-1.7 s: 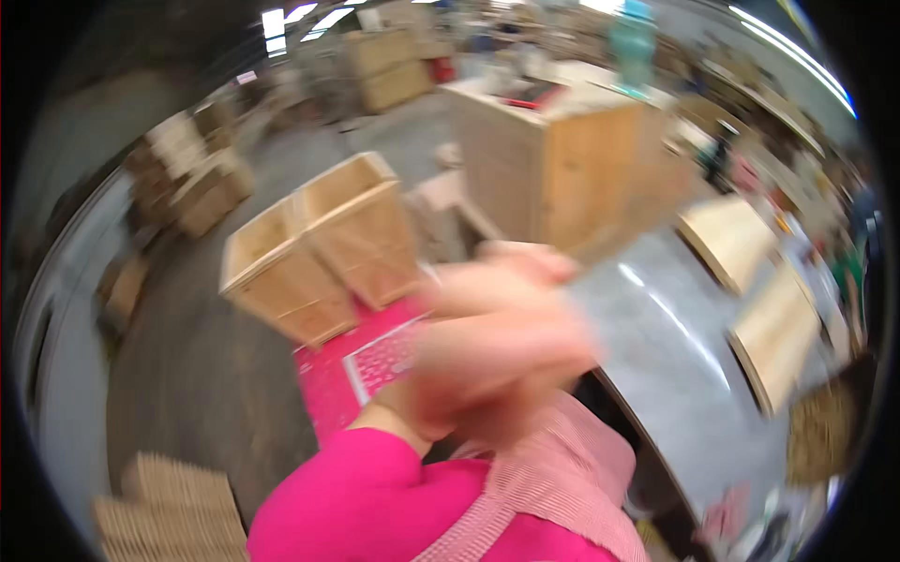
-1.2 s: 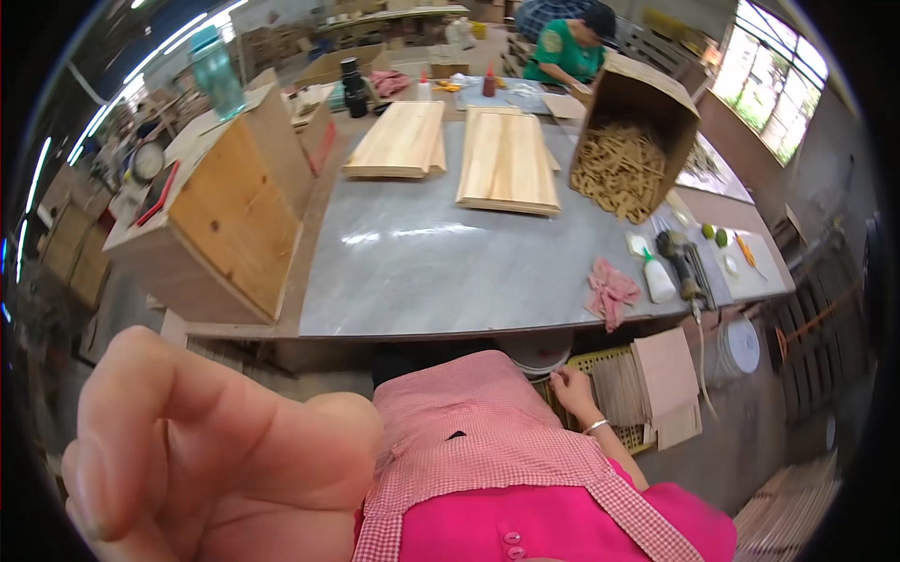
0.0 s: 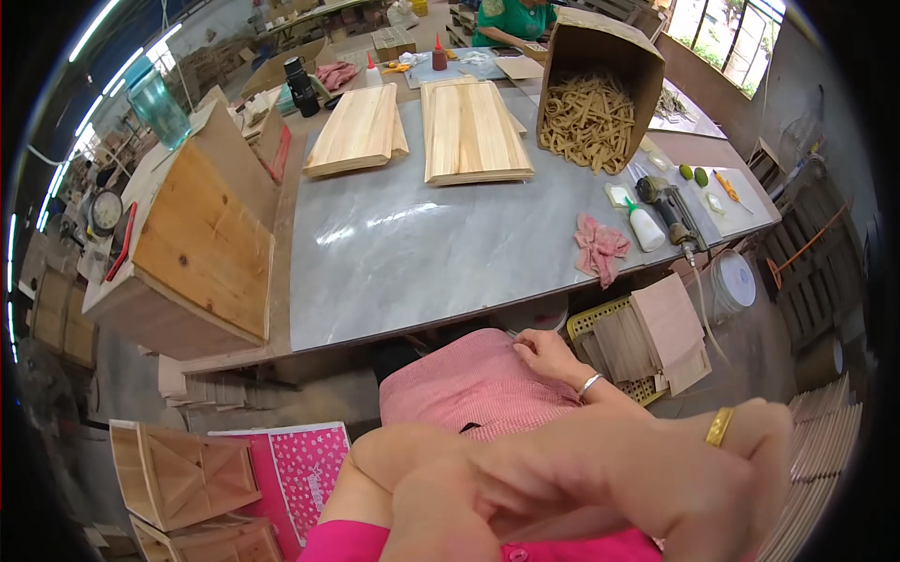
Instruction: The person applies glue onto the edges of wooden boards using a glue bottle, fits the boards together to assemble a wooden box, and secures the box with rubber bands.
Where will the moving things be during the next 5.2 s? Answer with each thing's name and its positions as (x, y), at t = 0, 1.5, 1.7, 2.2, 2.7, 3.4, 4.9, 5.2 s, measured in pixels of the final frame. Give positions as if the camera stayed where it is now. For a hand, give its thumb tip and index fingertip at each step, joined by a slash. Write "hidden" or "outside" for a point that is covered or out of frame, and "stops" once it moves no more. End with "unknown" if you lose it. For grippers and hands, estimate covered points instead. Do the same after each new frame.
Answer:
light wooden panel with brown streak: (475, 132) (477, 133) (475, 154) (444, 256) (435, 269) (370, 253) (440, 267) (449, 253)
light wooden panel with large knot: hidden hidden hidden hidden hidden (452, 261) (452, 261) (387, 268)
pink rag: (600, 249) (600, 249) (600, 249) (600, 249) (600, 249) (600, 249) (575, 247) (591, 238)
left hand: (424, 500)/(576, 511) (441, 176)/(441, 188) (427, 208)/(426, 213) (367, 349)/(367, 353) (397, 360)/(401, 355) (364, 365)/(346, 348) (427, 357)/(433, 333) (429, 346)/(430, 314)
right hand: (517, 348)/(518, 343) (521, 169)/(530, 174) (521, 201)/(529, 199) (501, 354)/(508, 344) (443, 192)/(450, 179) (419, 140)/(427, 124) (579, 253)/(582, 240) (592, 220)/(598, 209)

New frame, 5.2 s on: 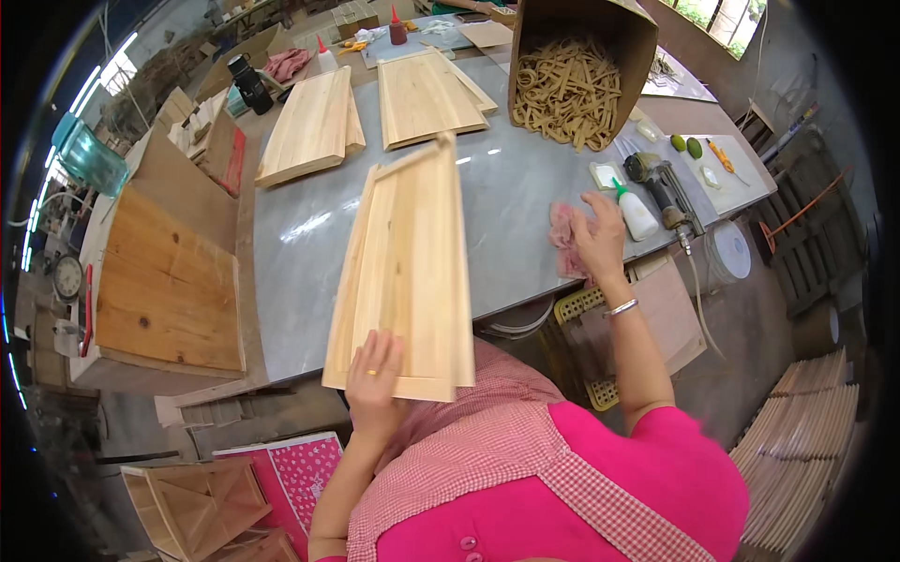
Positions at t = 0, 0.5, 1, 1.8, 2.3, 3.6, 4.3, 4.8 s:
light wooden panel with brown streak: (415, 264) hidden hidden hidden hidden (459, 277) stops
light wooden panel with large knot: (346, 295) (422, 286) (414, 273) (426, 257) (423, 275) (395, 278) (394, 268) (403, 268)
left hand: (402, 370)/(399, 339) (384, 367)/(384, 354) (449, 388)/(457, 367) (510, 370)/(504, 332) (391, 395)/(389, 382) (391, 362)/(390, 359) (366, 372)/(351, 358) (437, 247)/(424, 220)
right hand: (576, 210)/(583, 196) (581, 208)/(584, 193) (439, 263)/(432, 245) (365, 307)/(357, 291) (456, 171)/(463, 161) (424, 185)/(432, 176) (433, 190)/(436, 177) (439, 190)/(439, 174)

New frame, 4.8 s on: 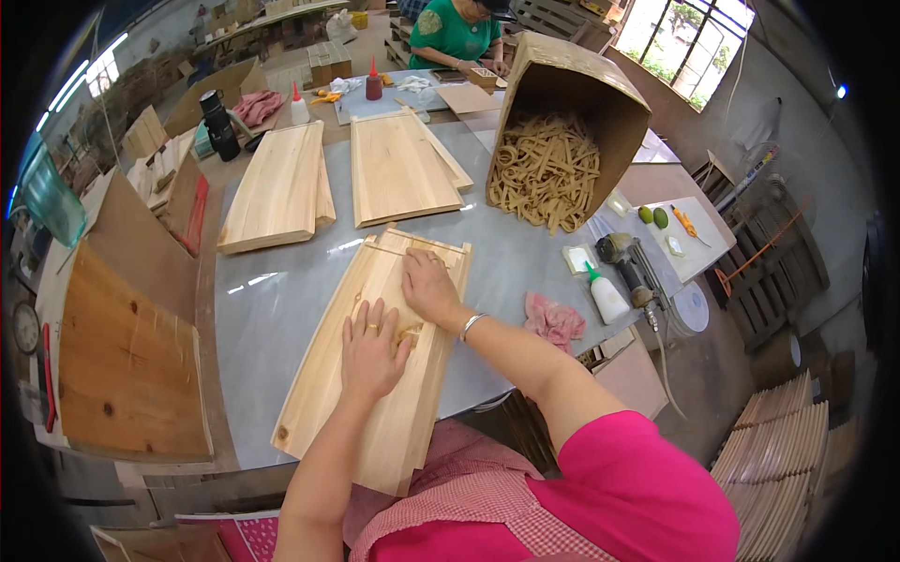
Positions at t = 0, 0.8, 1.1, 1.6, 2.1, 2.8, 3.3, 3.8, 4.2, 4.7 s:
light wooden panel with large knot: (368, 358) (370, 371) (372, 378) (373, 374) (371, 373) (377, 365) (358, 366) (352, 347) (356, 354) (413, 398)
cross-braced wooden panel: (274, 187) (274, 187) (274, 187) (274, 187) (274, 187) (274, 187) (274, 187) (274, 187) (265, 192) (315, 355)
left hand: (406, 341)/(391, 312) (397, 331)/(383, 305) (397, 346)/(382, 318) (378, 374)/(362, 346) (346, 453)/(333, 441) (337, 476)/(331, 482) (403, 364)/(398, 337) (256, 239)/(265, 261) (258, 233)/(262, 234) (281, 464)/(283, 439)
right hand: (406, 277)/(406, 259) (402, 269)/(401, 253) (399, 282)/(399, 267) (392, 272)/(393, 263) (400, 267)/(402, 257) (404, 269)/(405, 260) (405, 272)/(406, 260) (413, 273)/(410, 255) (408, 281)/(407, 263) (432, 247)/(430, 235)

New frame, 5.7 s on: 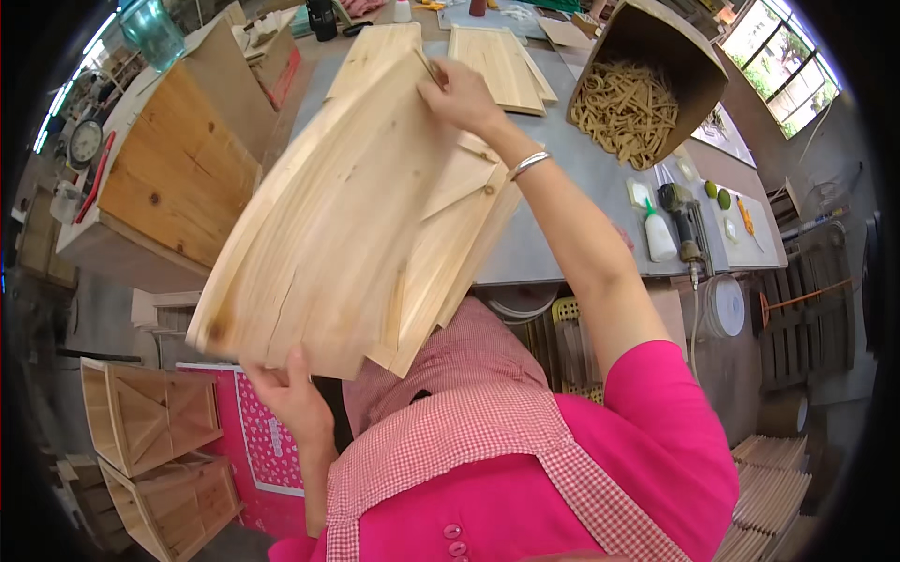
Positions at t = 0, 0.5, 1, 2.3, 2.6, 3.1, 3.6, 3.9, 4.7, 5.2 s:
cross-braced wooden panel: (330, 225) (379, 242) (395, 237) (452, 329) (437, 291) (437, 236) stops
cross-braced wooden panel: (447, 218) (426, 317) (336, 220) (421, 262) (390, 260) (360, 242) (352, 235) (358, 241) (364, 247) (361, 237)
left hand: (302, 348)/(259, 327) (332, 330)/(337, 309) (346, 335)/(358, 312) (336, 317)/(342, 309) (323, 332)/(327, 329) (307, 324)/(311, 317) (300, 309)/(297, 301) (302, 306)/(299, 298) (312, 310)/(309, 304) (305, 308)/(287, 300)
right hand: (422, 90)/(428, 77) (527, 153)/(529, 141) (489, 208)/(498, 191) (492, 156)/(506, 144) (433, 154)/(444, 137) (428, 156)/(449, 140) (433, 164)/(440, 153) (434, 161)/(440, 152) stops

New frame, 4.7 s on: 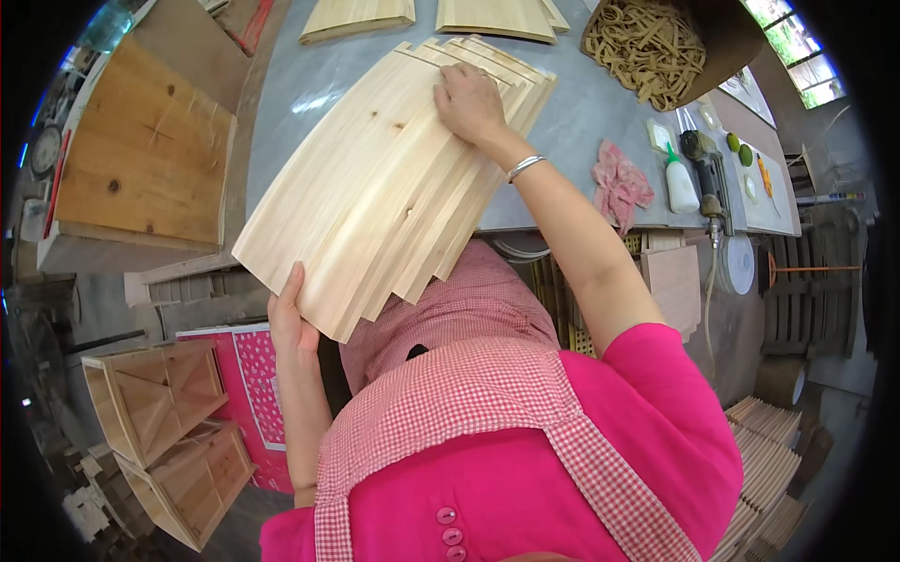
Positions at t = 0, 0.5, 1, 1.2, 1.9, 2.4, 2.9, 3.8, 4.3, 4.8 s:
cross-braced wooden panel: (352, 190) (347, 179) (363, 173) stops
white glue bottle with green nozzle: (681, 184) (681, 184) (681, 184) (676, 177) (696, 162) (549, 57) (526, 47) (589, 82) (506, 48) (571, 78)
left hand: (298, 266)/(296, 257) (291, 264)/(273, 257) (396, 132)/(388, 93) (428, 115)/(423, 86) stops
right hand: (437, 88)/(445, 77) (436, 91)/(442, 77) (561, 123)/(581, 105) (660, 180)/(685, 176) (690, 165)/(704, 172) (543, 58)/(570, 55) (523, 55)/(543, 38) (590, 95)/(599, 74) (506, 47)/(524, 38) (571, 81)/(582, 65)

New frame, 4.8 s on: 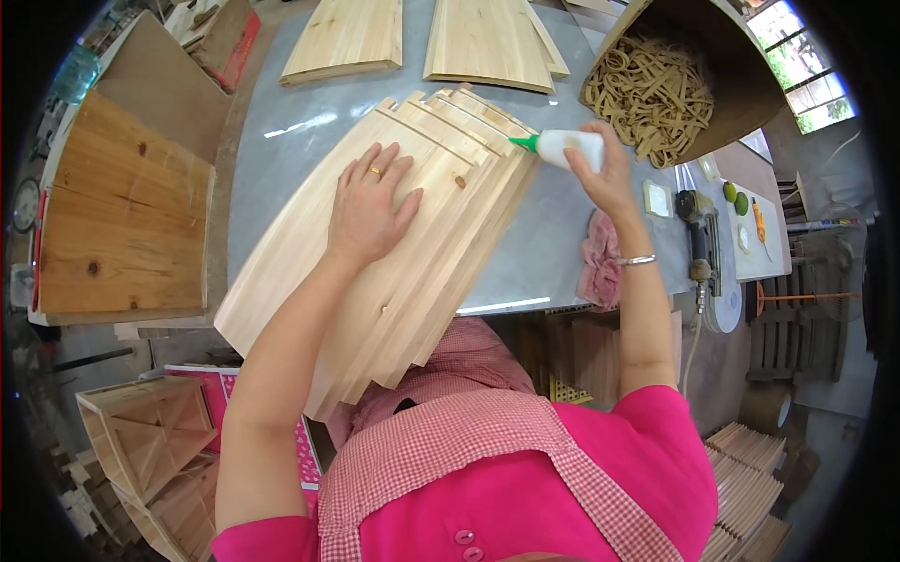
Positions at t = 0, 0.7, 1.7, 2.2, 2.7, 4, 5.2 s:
white glue bottle with green nozzle: (568, 149) (470, 107) (427, 111) (529, 174) (554, 233) (438, 375) (565, 214)
left hand: (412, 193)/(405, 161) (419, 196)/(411, 164) (418, 195)/(397, 156) (418, 193)/(396, 155) (420, 192)/(402, 151) (378, 237)/(375, 196) (368, 243)/(366, 201)
right hand: (567, 150)/(581, 131) (474, 104)/(495, 91) (433, 108)/(456, 91) (539, 176)/(557, 153) (579, 230)/(581, 226) (455, 357)/(473, 334) (574, 204)/(582, 202)

